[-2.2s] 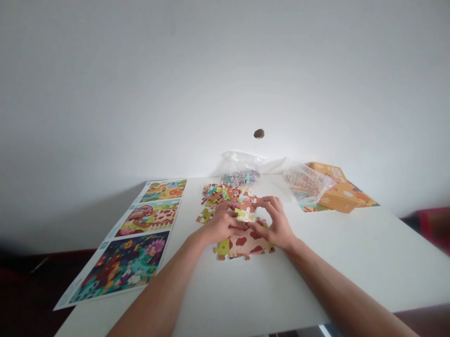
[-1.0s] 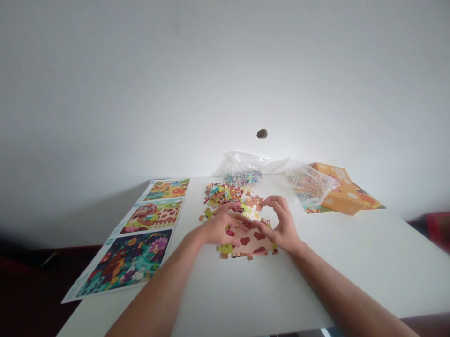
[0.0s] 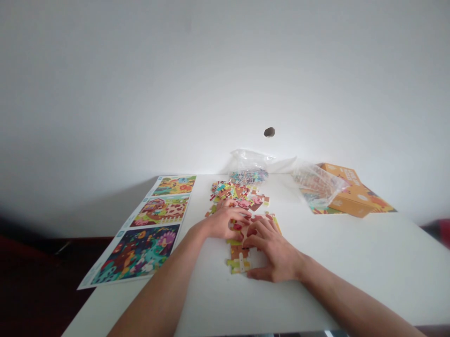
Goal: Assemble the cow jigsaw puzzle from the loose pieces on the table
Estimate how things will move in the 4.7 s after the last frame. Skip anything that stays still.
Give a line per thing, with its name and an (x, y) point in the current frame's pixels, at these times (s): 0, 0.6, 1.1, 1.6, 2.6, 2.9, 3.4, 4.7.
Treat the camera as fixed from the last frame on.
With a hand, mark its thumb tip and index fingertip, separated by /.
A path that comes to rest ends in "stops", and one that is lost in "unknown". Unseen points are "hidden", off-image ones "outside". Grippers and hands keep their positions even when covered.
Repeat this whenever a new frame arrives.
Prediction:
green and brown puzzle piece with one white fence post: (240, 264) (239, 265) (239, 265) (240, 267) (221, 284) (221, 286) (220, 286) (222, 280)
assembled cow puzzle section: (255, 239) (255, 239) (255, 239) (254, 238) (246, 245) (246, 248) (246, 248) (245, 243)
left hand: (243, 239)/(250, 228) (243, 243)/(251, 231) (244, 244)/(251, 231) (244, 242)/(251, 232) (241, 216)/(241, 218) (243, 226)/(239, 227) (242, 228)/(239, 228) (245, 228)/(244, 222)
right hand: (251, 280)/(244, 251) (250, 278)/(245, 254) (251, 277)/(241, 244) (258, 242)/(252, 229) (250, 230)/(247, 221) (252, 232)/(251, 224) (252, 232)/(251, 223) (255, 216)/(256, 213)

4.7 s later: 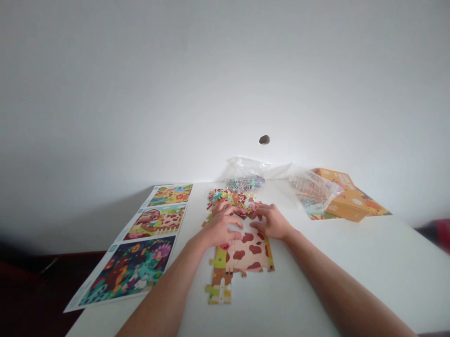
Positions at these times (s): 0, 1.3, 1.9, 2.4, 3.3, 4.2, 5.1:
pink and maroon puzzle piece: (256, 207) (259, 204) (248, 207) (247, 205) (261, 200) (264, 203) hidden
left hand: (242, 237)/(242, 231) (239, 224)/(240, 213) (238, 214)/(242, 202) (238, 213)/(240, 207) (217, 207)/(212, 203) (238, 223)/(244, 214) (240, 217)/(243, 202)
right hand: (253, 224)/(253, 221) (266, 208)/(262, 197) (255, 213)/(251, 201) (254, 212)/(251, 200) (266, 203)/(266, 197) (260, 211)/(261, 195) (251, 212)/(252, 200)

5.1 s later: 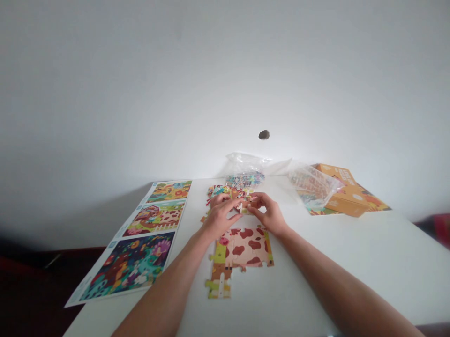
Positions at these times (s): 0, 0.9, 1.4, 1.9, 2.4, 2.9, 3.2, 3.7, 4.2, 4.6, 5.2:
corner puzzle piece with two white fence posts: (244, 204) (244, 202) (244, 201) (244, 201) (244, 202) (244, 202) (247, 199) (250, 197) (245, 204) (245, 205) (277, 236)
left hand: (240, 213)/(243, 198) (238, 208)/(239, 192) (238, 208)/(238, 192) (238, 207)/(238, 192) (238, 208)/(238, 192) (238, 208)/(238, 192) (241, 225)/(237, 192) (238, 239)/(240, 207) (238, 213)/(239, 195) (238, 211)/(240, 197) (242, 242)/(250, 227)
right hand: (251, 208)/(251, 196) (252, 210)/(252, 194) (252, 210)/(252, 194) (252, 209)/(252, 194) (252, 210)/(252, 194) (251, 210)/(251, 194) (253, 207)/(254, 193) (255, 205)/(256, 192) (250, 211)/(250, 197) (250, 212)/(250, 197) (282, 246)/(280, 226)

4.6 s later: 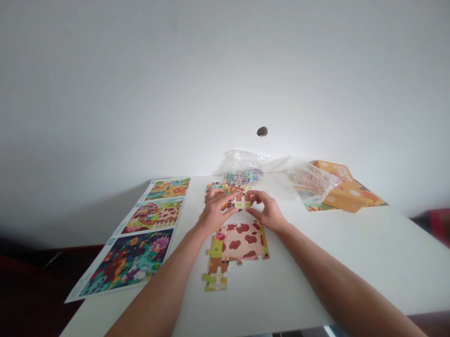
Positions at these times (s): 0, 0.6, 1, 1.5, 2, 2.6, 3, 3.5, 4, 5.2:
corner puzzle piece with two white fence posts: (243, 201) (275, 231) (267, 263) (263, 272) (263, 271) (262, 271) (262, 271) (261, 271) (261, 272) (272, 283)
left hand: (236, 208)/(238, 193) (240, 238)/(248, 223) (239, 236)/(248, 227) (254, 253)/(247, 229) (254, 253)/(246, 229) (261, 252)/(249, 229) (260, 252)/(249, 229) (260, 252)/(249, 229) (260, 253)/(249, 229) (220, 201)/(217, 194)
right hand: (248, 209)/(248, 194) (279, 241)/(278, 222) (277, 278)/(272, 252) (273, 293)/(268, 262) (272, 291)/(267, 259) (272, 291)/(266, 261) (272, 291)/(265, 261) (275, 286)/(265, 258) (276, 293)/(260, 260) (240, 209)/(241, 196)

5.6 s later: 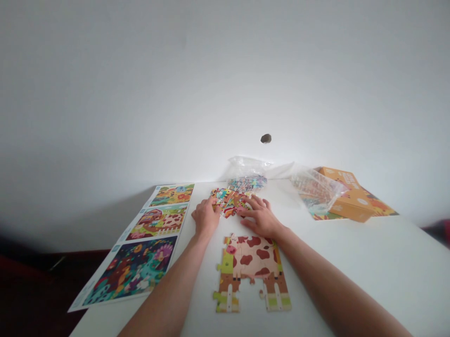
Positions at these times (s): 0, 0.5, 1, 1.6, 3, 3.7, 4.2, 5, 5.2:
left hand: (216, 206)/(217, 201) (228, 208)/(229, 197) (222, 207)/(221, 200) (221, 207)/(219, 199) (233, 214)/(240, 206) (233, 212)/(236, 201) (219, 205)/(217, 198) stops
right hand: (244, 220)/(239, 211) (248, 216)/(241, 207) (252, 212)/(248, 207) (257, 207)/(254, 201) (255, 211)/(251, 200) (244, 222)/(240, 211) (243, 230)/(236, 213) (241, 226)/(238, 214) (243, 228)/(239, 220)

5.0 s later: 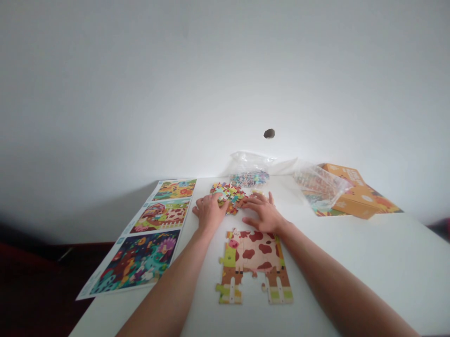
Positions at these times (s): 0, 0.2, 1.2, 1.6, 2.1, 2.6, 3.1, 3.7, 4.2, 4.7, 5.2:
left hand: (226, 201)/(222, 196) (222, 200)/(220, 197) (226, 207)/(230, 196) (224, 204)/(212, 197) (224, 202)/(221, 194) (237, 206)/(237, 190) (217, 199)/(221, 196) (226, 202)/(230, 193) (237, 211)/(236, 195) (228, 206)/(231, 195) (241, 210)/(241, 199)
right hand: (244, 221)/(240, 209) (245, 223)/(241, 215) (248, 212)/(246, 205) (253, 205)/(251, 196) (257, 201)/(258, 197) (252, 199)/(255, 193) (255, 205)/(250, 199) (251, 209)/(246, 197) (248, 210)/(246, 202) (254, 204)/(254, 198) (246, 211)/(243, 198)

